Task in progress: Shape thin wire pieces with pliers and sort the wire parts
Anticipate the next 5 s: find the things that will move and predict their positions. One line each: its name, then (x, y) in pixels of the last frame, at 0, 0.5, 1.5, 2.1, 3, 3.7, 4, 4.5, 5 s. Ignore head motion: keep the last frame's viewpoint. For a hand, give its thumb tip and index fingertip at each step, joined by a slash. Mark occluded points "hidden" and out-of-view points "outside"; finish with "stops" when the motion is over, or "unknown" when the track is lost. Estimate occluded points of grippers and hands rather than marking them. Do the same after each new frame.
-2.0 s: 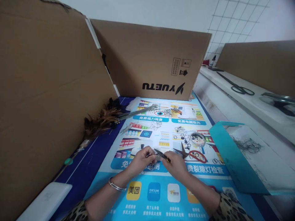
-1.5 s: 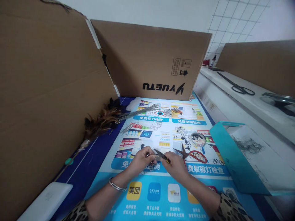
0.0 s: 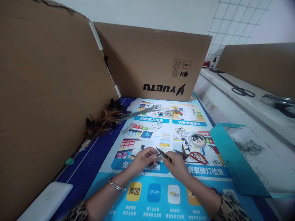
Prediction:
left hand: (157, 156)/(156, 155) (156, 154)/(156, 156) (154, 158)/(152, 161) (154, 158)/(153, 160) (153, 158)/(152, 161) (153, 157)/(152, 159) (153, 156)/(152, 158) (154, 157)/(152, 159) (155, 155)/(154, 157)
right hand: (164, 158)/(169, 162) (164, 158)/(169, 162) (163, 163)/(164, 163) (163, 163)/(163, 164) (164, 164)/(161, 160) (165, 162)/(165, 161) (165, 162)/(165, 162) (164, 162)/(165, 163) (163, 162)/(165, 165)

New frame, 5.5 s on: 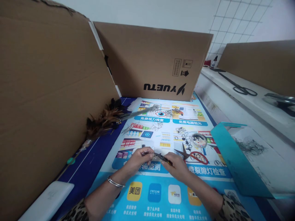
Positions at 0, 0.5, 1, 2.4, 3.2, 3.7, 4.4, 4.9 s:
right hand: (163, 162)/(166, 165) (164, 162)/(163, 160) (164, 163)/(163, 160) (165, 162)/(166, 163) (164, 163)/(165, 163) (164, 162)/(166, 163) (166, 159)/(166, 158) (166, 159)/(166, 158)

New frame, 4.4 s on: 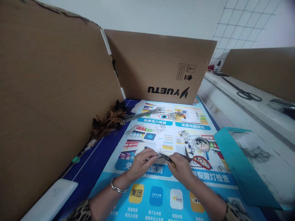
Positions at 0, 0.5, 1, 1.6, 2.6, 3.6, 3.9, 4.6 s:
yellow-handled pliers: (167, 158) (168, 159) (167, 161) (166, 161) (165, 160) (157, 161) (152, 150) (152, 149)
thin wire piece with black cord: (154, 157) (154, 157) (156, 160) (156, 162) (156, 164) (134, 152) stops
left hand: (156, 158)/(159, 156) (155, 158)/(158, 158) (158, 159)/(159, 165) (158, 159)/(158, 166) (159, 159)/(159, 165) (132, 138)/(135, 138) (132, 138)/(135, 138) (135, 139)/(137, 140)
right hand: (169, 162)/(169, 161) (169, 162)/(169, 161) (168, 164)/(168, 162) (169, 165)/(168, 163) (168, 164)/(168, 164) (159, 165)/(162, 161) (155, 153)/(158, 149) (154, 152)/(158, 148)

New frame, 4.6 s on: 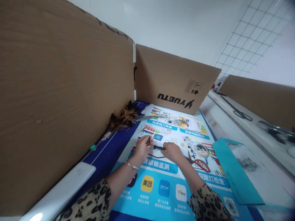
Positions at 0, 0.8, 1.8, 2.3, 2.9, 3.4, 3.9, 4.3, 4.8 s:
yellow-handled pliers: (160, 148) (165, 148) (165, 155) (167, 154) (173, 149) (173, 149) (171, 150) (173, 155) (173, 156)
thin wire piece with black cord: (149, 146) (153, 150) (154, 151) (154, 151) (159, 151) (162, 151) (161, 152) (163, 155) (164, 156)
left hand: (150, 136)/(151, 138) (154, 140)/(155, 142) (155, 140)/(155, 142) (155, 140)/(156, 142) (160, 143)/(160, 142) (163, 145)/(163, 146) (163, 145)/(163, 149) (165, 152)/(163, 154) (166, 153)/(164, 156)
right hand: (162, 151)/(166, 148) (167, 150)/(169, 148) (168, 157)/(169, 156) (170, 156)/(171, 156) (175, 152)/(175, 151) (175, 152)/(176, 151) (173, 153)/(174, 151) (174, 158)/(174, 159) (173, 160)/(174, 161)

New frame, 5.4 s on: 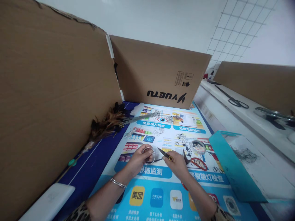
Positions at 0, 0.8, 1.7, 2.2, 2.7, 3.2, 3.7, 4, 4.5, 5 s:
left hand: (153, 150)/(152, 149) (154, 152)/(152, 149) (154, 152)/(154, 152) (155, 156)/(155, 157) (153, 154)/(152, 155) (154, 155)/(155, 157) stops

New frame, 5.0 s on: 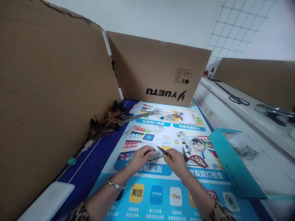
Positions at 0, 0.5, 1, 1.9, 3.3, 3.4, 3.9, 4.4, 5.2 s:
left hand: (153, 152)/(155, 153) (155, 153)/(156, 155) (156, 153)/(156, 155) (153, 151)/(154, 152) (154, 151)/(153, 155) (154, 151)/(153, 156) (155, 152)/(152, 157) (154, 152)/(153, 156) (154, 156)/(153, 160)
right hand: (165, 155)/(165, 155) (164, 155)/(166, 157) (165, 155)/(166, 156) (164, 157)/(164, 156) (163, 157)/(164, 156) (163, 157)/(164, 157) (164, 158)/(163, 156) (165, 158)/(165, 157) (165, 162)/(164, 158)

